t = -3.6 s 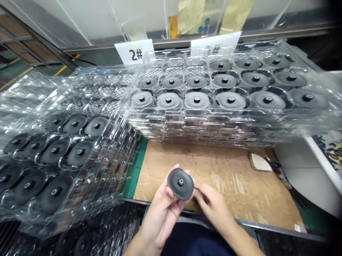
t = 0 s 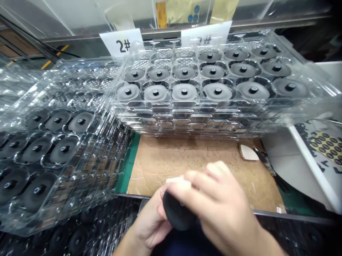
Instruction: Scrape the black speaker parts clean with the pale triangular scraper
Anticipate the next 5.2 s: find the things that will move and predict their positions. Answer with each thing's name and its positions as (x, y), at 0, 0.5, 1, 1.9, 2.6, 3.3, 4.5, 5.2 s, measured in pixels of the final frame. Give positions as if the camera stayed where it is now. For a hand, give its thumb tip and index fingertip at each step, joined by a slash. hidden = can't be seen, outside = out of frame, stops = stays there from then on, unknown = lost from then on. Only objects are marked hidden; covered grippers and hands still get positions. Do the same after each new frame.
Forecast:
black oval speaker part: (176, 193) (172, 189) (172, 193) (171, 177) (172, 188) (169, 183) (166, 170) (170, 181)
pale triangular scraper: (177, 181) (184, 180) (190, 178) (193, 170) (165, 171) (184, 187) (190, 192) (175, 204)
right hand: (181, 194)/(167, 193) (189, 185)/(185, 187) (197, 185)/(178, 178) (193, 170)/(186, 166) (178, 181)/(164, 176) (192, 195)/(179, 186) (194, 187)/(188, 184) (183, 201)/(168, 196)

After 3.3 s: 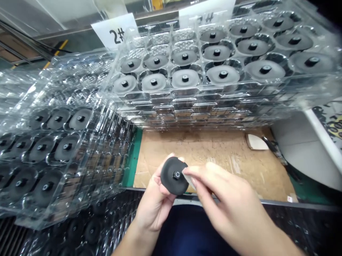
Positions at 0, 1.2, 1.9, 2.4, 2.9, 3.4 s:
black oval speaker part: (175, 176) (171, 164) (175, 174) (176, 176) (182, 176) (177, 173)
pale triangular scraper: (190, 180) (196, 184) (181, 196) (183, 187) (205, 192) (201, 178)
left hand: (175, 179)/(169, 156) (159, 167)/(166, 150) (174, 187)/(173, 156) (176, 180)/(173, 157) (179, 183)/(179, 157) (170, 181)/(173, 156)
right hand: (198, 188)/(184, 179) (200, 179)/(194, 177) (189, 194)/(174, 189) (190, 189)/(171, 187) (209, 194)/(192, 187) (203, 172)/(199, 170)

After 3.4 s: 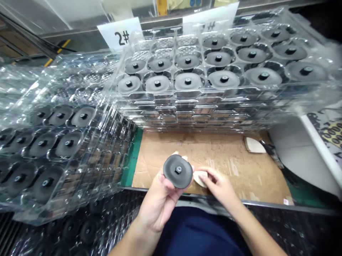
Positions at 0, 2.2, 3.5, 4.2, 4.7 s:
black oval speaker part: (178, 171) outside (189, 192) (198, 190) (156, 203)
pale triangular scraper: (200, 178) hidden (192, 164) stops
right hand: (203, 172)/(199, 170) outside (204, 196)/(198, 191) (208, 191)/(206, 190) (180, 147)/(174, 148)

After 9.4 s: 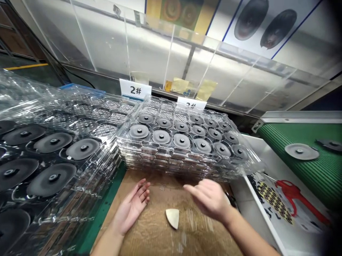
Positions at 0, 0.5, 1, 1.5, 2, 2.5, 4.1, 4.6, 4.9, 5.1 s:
pale triangular scraper: (173, 218) (173, 218) (173, 218) (172, 220) (171, 223) (171, 225) outside (188, 243) (177, 249) (171, 234)
black oval speaker part: (301, 151) (298, 152) (292, 200) (176, 228) (182, 230) (152, 232) (175, 238) (184, 244) outside outside
left hand: (141, 189)/(144, 180) (140, 189)/(144, 180) (143, 188)/(147, 180) (165, 202)/(180, 196) (169, 231)/(175, 205) (141, 251)/(146, 209) (178, 244)/(171, 214) (181, 254)/(178, 224) unknown
right hand: (193, 193)/(185, 188) (277, 151)/(283, 143) (272, 196)/(265, 173) outside/(191, 204) (175, 254)/(180, 215) (172, 228)/(170, 218) (183, 254)/(170, 250) (198, 245)/(186, 236) outside (188, 239)/(175, 240)

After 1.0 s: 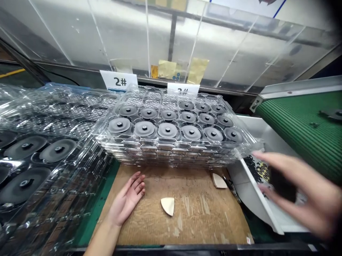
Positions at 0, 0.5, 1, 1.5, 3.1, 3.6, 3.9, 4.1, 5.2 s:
pale triangular scraper: (168, 206) (167, 208) (166, 211) (165, 213) outside (171, 234) (156, 242) (151, 228) (180, 204)
black oval speaker part: (283, 183) (161, 220) (164, 222) (132, 226) (155, 232) (161, 238) (164, 255) outside (155, 216)
left hand: (134, 182)/(138, 173) (154, 194)/(169, 186) (149, 225)/(160, 197) (120, 247)/(133, 203) (160, 236)/(157, 205) (158, 248)/(162, 216) unknown
right hand: (263, 180)/(257, 156) (170, 251)/(178, 194) (161, 244)/(166, 206) (165, 216)/(164, 206) (160, 248)/(145, 246) (179, 237)/(166, 229) outside (166, 233)/(151, 235) (176, 212)/(171, 199)

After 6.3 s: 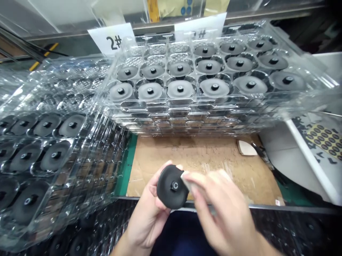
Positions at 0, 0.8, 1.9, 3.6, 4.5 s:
pale triangular scraper: (189, 183) (182, 195) (175, 214) (171, 177) (153, 180)
black oval speaker part: (173, 187) (169, 179) (169, 193) (169, 194) (167, 185)
left hand: (173, 196)/(168, 165) (167, 184)/(162, 162) (165, 208)/(170, 168) (163, 208)/(173, 177) (155, 182)/(165, 165)
right hand: (198, 200)/(189, 185) (190, 189)/(179, 181) (184, 207)/(169, 203) (178, 187)/(159, 186) (174, 185)/(162, 170)

